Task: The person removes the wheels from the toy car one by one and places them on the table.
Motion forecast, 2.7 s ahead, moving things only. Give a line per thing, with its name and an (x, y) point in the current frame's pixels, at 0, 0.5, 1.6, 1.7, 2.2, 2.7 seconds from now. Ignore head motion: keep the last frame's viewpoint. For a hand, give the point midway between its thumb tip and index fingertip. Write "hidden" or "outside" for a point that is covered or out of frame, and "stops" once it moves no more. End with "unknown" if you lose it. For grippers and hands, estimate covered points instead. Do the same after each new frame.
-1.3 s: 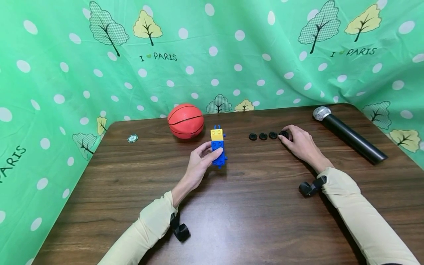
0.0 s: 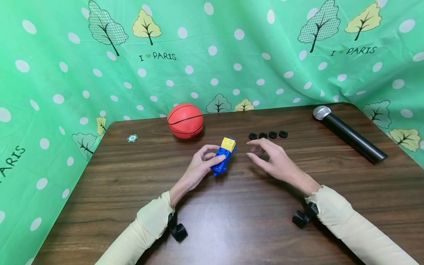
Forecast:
blue and yellow toy block car: (224, 156) (226, 164) (226, 158) (225, 157) (221, 151) (219, 147)
left hand: (228, 153) (232, 160) (218, 161) (217, 159) (214, 152) (213, 149)
right hand: (256, 150) (245, 161) (245, 159) (244, 157) (238, 150) (236, 146)

